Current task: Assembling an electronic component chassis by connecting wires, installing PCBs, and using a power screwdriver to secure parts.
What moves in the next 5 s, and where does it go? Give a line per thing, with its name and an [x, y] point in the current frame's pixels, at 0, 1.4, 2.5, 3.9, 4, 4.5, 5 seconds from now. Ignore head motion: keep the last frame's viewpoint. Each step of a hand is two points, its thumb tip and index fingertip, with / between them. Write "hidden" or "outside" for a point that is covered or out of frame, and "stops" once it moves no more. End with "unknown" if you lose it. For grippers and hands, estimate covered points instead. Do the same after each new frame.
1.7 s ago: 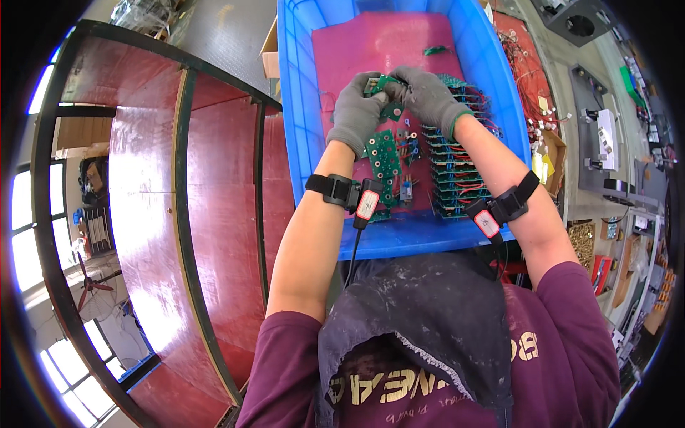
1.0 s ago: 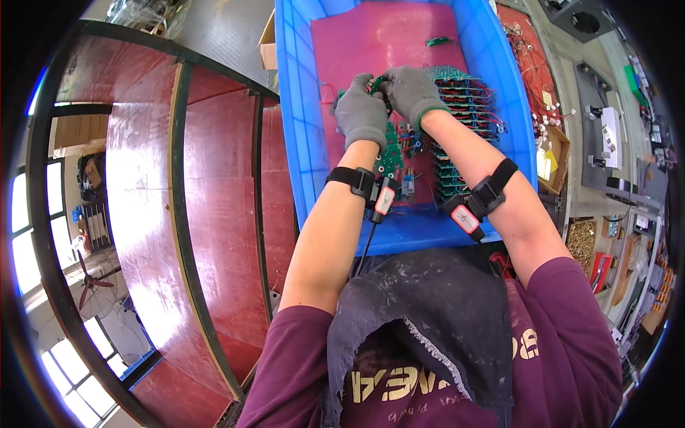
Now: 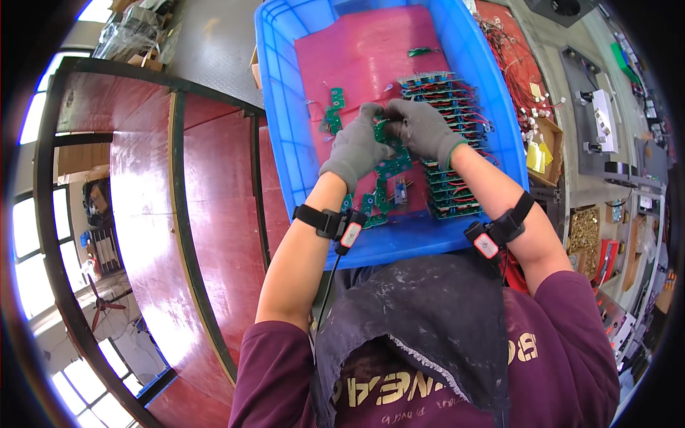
small green circuit board with red lead: [390, 148] [384, 129] [391, 138] [560, 306] [560, 321] [557, 334] [557, 334]
left hand: [389, 149]/[374, 116] [379, 116]/[374, 111] [380, 125]/[379, 115] [557, 295]/[559, 289] [554, 316]/[556, 312] [554, 319]/[557, 313] [562, 281]/[565, 267]
right hand: [388, 127]/[387, 118] [380, 116]/[382, 109] [380, 109]/[382, 93] [526, 351]/[532, 343] [519, 374]/[523, 370] [523, 375]/[523, 371] [558, 338]/[559, 334]

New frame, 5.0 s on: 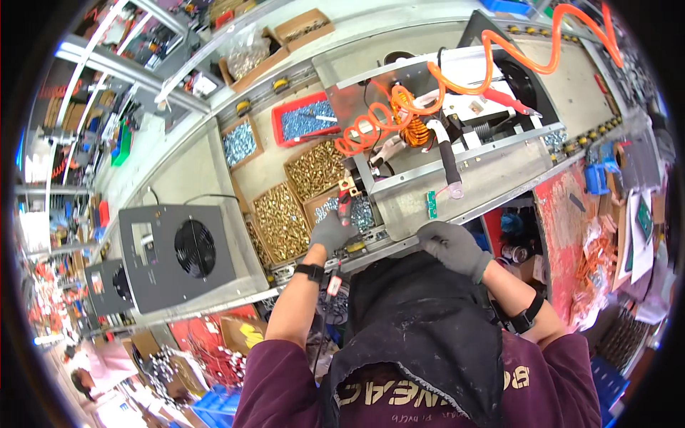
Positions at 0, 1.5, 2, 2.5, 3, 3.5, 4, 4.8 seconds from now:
small green circuit board with red lead: [431, 204] hidden [461, 240] [506, 197] [511, 133] [507, 126] [503, 124] [493, 127]
red pneumatic screwdriver: [345, 201] [597, 288] [633, 286] [643, 153] [604, 67] [569, 52] [553, 55] [541, 57]
brass screw: hidden hidden [567, 246] [577, 132] [552, 64] [523, 59] [515, 67] hidden
left hand: [355, 231]/[341, 218] [429, 204]/[426, 197] [487, 222]/[486, 214] [529, 169]/[526, 173] [523, 112]/[520, 119] [514, 110]/[514, 117] [503, 99]/[507, 115] [492, 114]/[490, 127]
right hand: [426, 242]/[423, 234] [584, 275]/[591, 256] [642, 300]/[648, 257] [654, 163]/[642, 128] [616, 74]/[598, 50] [572, 55]/[559, 42] [534, 62]/[533, 44] [520, 59]/[521, 49]

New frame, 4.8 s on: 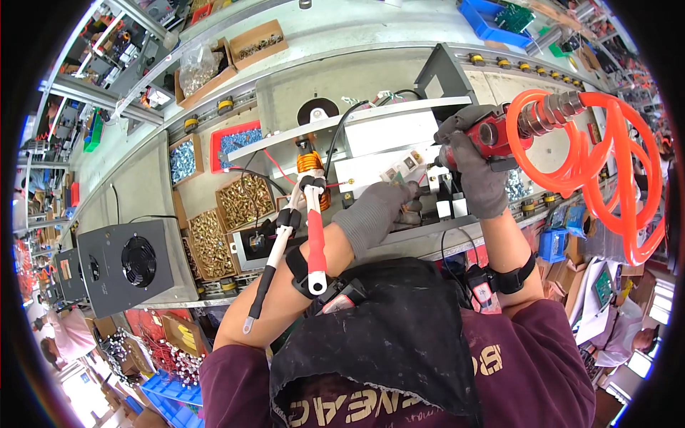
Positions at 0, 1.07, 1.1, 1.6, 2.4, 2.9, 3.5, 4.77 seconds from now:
small green circuit board with red lead: [411, 199] [402, 166] [404, 165] [423, 166] stops
red pneumatic screwdriver: [484, 139] [486, 133] [486, 132] [490, 140] [576, 177] [431, 296] [417, 325] [459, 350]
left hand: [412, 185]/[411, 195] [393, 172]/[383, 162] [390, 174]/[380, 163] [389, 171]/[375, 156] [243, 242]/[245, 240] [219, 225]/[218, 223] [274, 227]/[281, 218] [215, 233]/[212, 228]
right hand: [454, 135]/[459, 121] [442, 141]/[453, 116] [442, 141]/[453, 116] [456, 137]/[460, 113] [623, 184]/[604, 140] [549, 375]/[478, 235] [439, 366]/[464, 297] [435, 362]/[454, 312]

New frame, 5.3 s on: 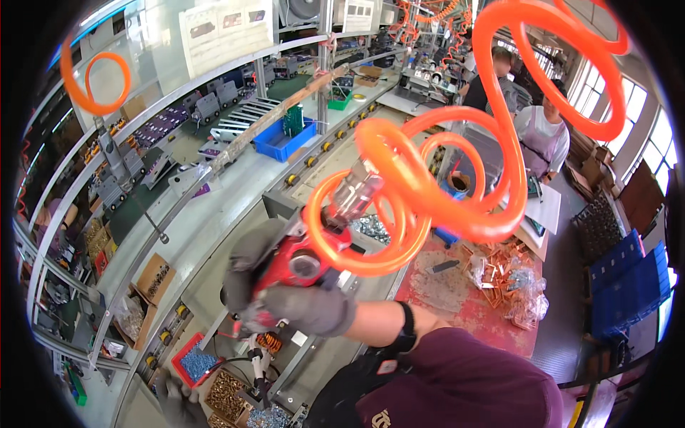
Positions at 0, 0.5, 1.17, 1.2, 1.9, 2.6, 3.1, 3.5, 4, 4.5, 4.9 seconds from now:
red pneumatic screwdriver: [285, 276] [303, 224] [295, 222] [300, 216] [366, 185] [370, 185] [344, 208] [316, 234] [315, 248] [309, 242] [295, 241]
white cable with red sleeve: [242, 367] [242, 367] [242, 367] [242, 367] [284, 349] [170, 305] [268, 277] [285, 280] [291, 282] stops
thin black wire with red tip: [230, 314] [230, 314] [230, 314] [230, 314] [257, 277] [232, 266] stops
brass screw: hidden hidden [206, 291] [210, 285] [282, 235] [295, 237] [295, 257] [284, 269] [284, 270] [282, 269] [277, 272]
left hand: [174, 384]/[174, 374] [209, 311]/[215, 303] [179, 292]/[221, 304] [186, 295]/[216, 303] [257, 297]/[253, 309] [196, 309]/[199, 304] [254, 292]/[256, 284] [273, 290]/[274, 283] [277, 292]/[279, 288] [276, 285]/[278, 281] [279, 284]/[281, 284]
right hand: [271, 303]/[250, 268] [287, 240]/[267, 203] [332, 194]/[295, 175] [339, 183]/[303, 167] [405, 163]/[371, 150] [407, 161]/[368, 152] [359, 181]/[345, 181] [327, 222]/[317, 212] [325, 254]/[316, 230] [311, 244]/[312, 225] [289, 247]/[289, 227]

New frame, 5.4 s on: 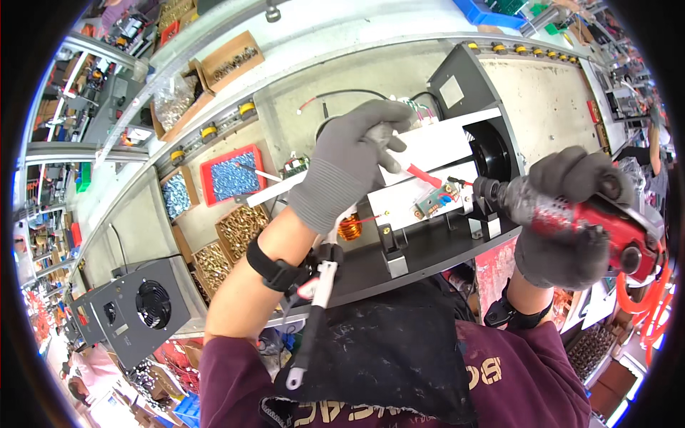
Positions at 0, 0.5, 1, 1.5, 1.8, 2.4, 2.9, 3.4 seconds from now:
red pneumatic screwdriver: [562, 217] [541, 322] [536, 347] [613, 301] [615, 267] [613, 248] [613, 221] [603, 265]
white cable with black sleeve: [307, 336] [307, 336] [307, 336] [307, 336] [307, 336] [307, 336] [307, 336] [346, 336]
brass screw: hidden [373, 193] [378, 224] [531, 221] [548, 206] [533, 189] [525, 164] [528, 209]
left hand: [396, 130]/[410, 125] [358, 178]/[377, 182] [381, 165]/[392, 194] [431, 220]/[404, 209] [432, 213]/[403, 211] [419, 148]/[391, 137] [409, 154]/[398, 121] [351, 307]/[373, 287]
right hand: [594, 251]/[590, 177] [577, 363]/[574, 252] [551, 388]/[609, 319] [628, 338]/[629, 280] [638, 298]/[629, 253] [639, 280]/[627, 239] [646, 253]/[630, 214] [628, 304]/[639, 258]

